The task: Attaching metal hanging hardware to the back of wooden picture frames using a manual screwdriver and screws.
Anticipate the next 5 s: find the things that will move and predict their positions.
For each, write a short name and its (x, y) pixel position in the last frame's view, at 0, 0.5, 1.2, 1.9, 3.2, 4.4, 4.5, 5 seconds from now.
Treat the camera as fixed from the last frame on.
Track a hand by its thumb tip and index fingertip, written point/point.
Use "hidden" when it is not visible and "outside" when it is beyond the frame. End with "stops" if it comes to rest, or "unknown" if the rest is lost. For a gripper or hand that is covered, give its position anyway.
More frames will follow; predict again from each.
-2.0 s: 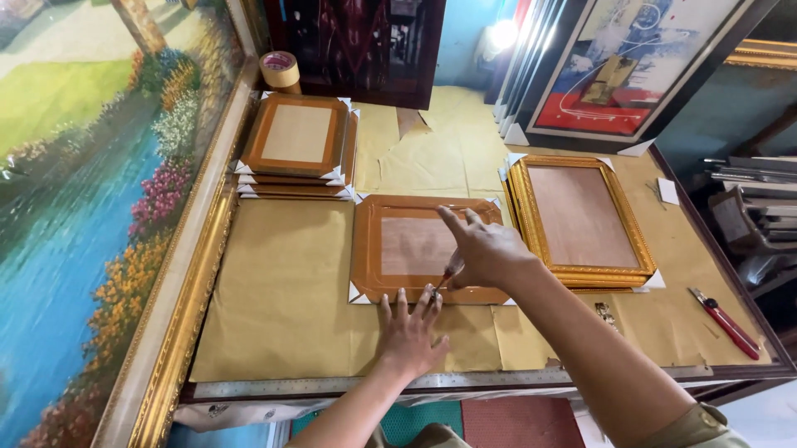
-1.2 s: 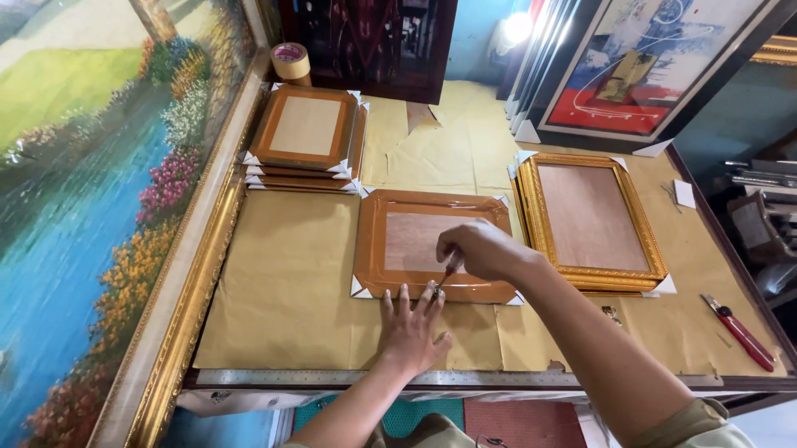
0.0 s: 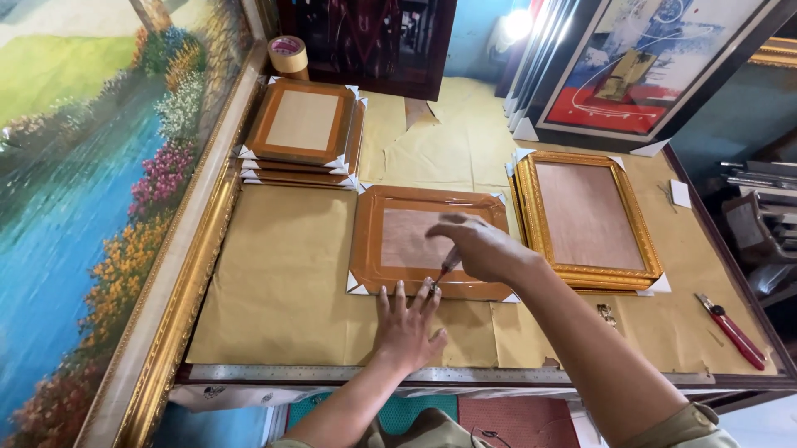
right hand: (481, 252)/(427, 239) (453, 245)/(478, 251) (448, 281)/(438, 210) (447, 265)/(446, 258) (447, 262)/(440, 274) (444, 257)/(438, 253) (450, 257)/(434, 265) (429, 230)/(460, 246)

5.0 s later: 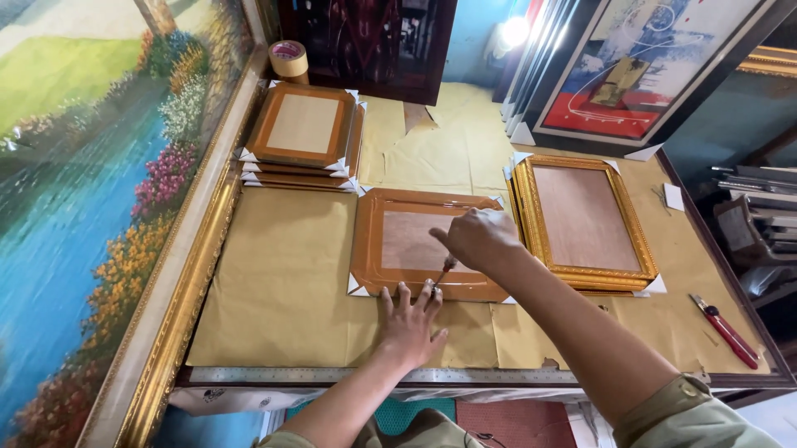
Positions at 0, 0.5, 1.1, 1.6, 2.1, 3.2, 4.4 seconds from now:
right hand: (432, 231)/(462, 247) (455, 257)/(456, 246) (429, 258)/(451, 203) (454, 256)/(463, 260) (438, 290)/(413, 216) (446, 269)/(410, 245) (464, 257)/(421, 261)

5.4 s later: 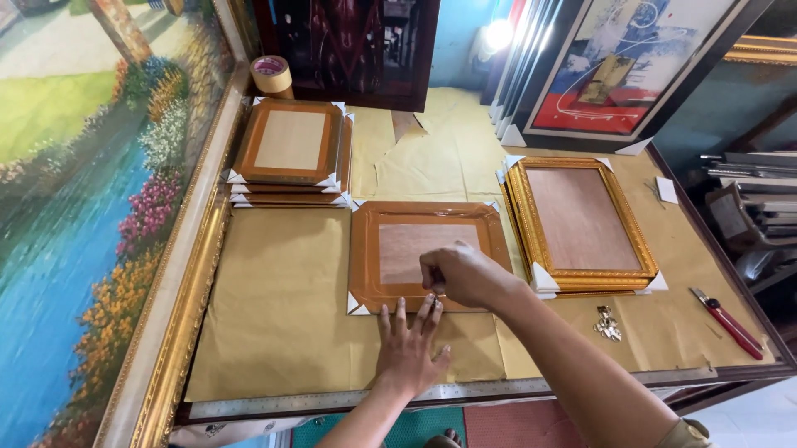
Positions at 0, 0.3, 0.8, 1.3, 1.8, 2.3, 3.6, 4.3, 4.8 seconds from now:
right hand: (449, 277)/(432, 291) (464, 269)/(446, 273) (444, 256)/(471, 279) (475, 268)/(449, 294) (452, 267)/(452, 266) (462, 273)/(444, 288) (463, 279)/(440, 302) (436, 267)/(454, 271) (471, 273)/(446, 290)

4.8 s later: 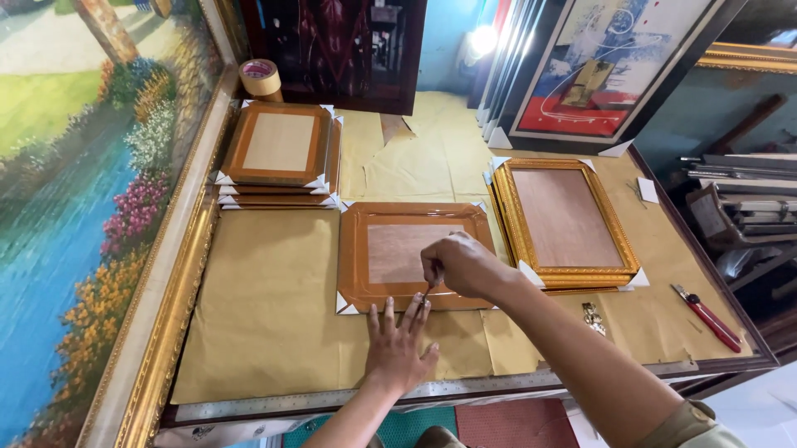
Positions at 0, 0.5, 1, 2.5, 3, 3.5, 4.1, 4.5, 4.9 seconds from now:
red-handled screwdriver: (435, 280) (436, 280) (432, 283) (414, 278) (413, 276) (410, 276) (413, 275) (411, 272) (417, 275)
right hand: (458, 267)/(433, 284) (430, 268)/(441, 270) (455, 271)/(432, 288) (409, 297)/(424, 296) (416, 294)/(418, 297) (421, 292)/(415, 295) (421, 295)/(415, 294) stops

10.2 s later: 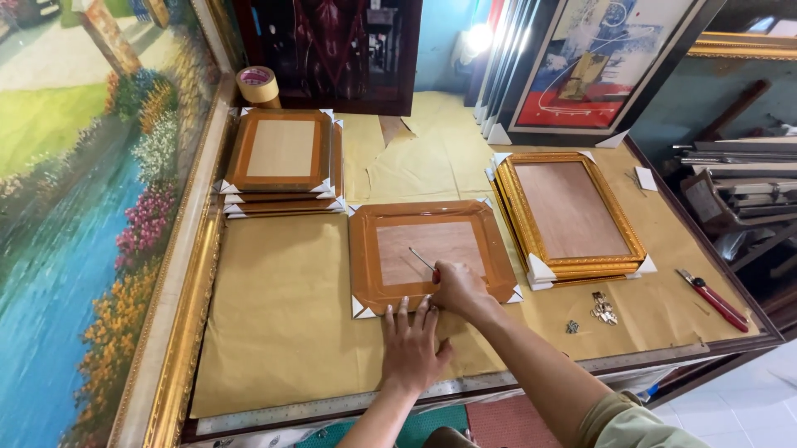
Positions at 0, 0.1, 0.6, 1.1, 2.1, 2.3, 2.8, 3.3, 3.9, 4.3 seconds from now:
red-handled screwdriver: (431, 268) (431, 268) (454, 279) (472, 294) (468, 293) (463, 286) (461, 283) (462, 285) (466, 293) (468, 294)
left hand: (451, 341)/(435, 308) (452, 341)/(434, 309) (450, 341)/(436, 299) (453, 342)/(443, 300) (454, 342)/(443, 301) (456, 343)/(444, 301) (456, 345)/(444, 302) (459, 347)/(444, 303) (446, 309)/(430, 302) (436, 303)/(433, 299)
right hand: (437, 296)/(438, 285) (440, 294)/(437, 288) (467, 294)/(460, 270) (479, 305)/(479, 295) (466, 280)/(476, 271) (460, 285)/(451, 257) (457, 279)/(459, 262) (458, 289)/(443, 259) (468, 291)/(474, 279) (475, 290)/(473, 280)

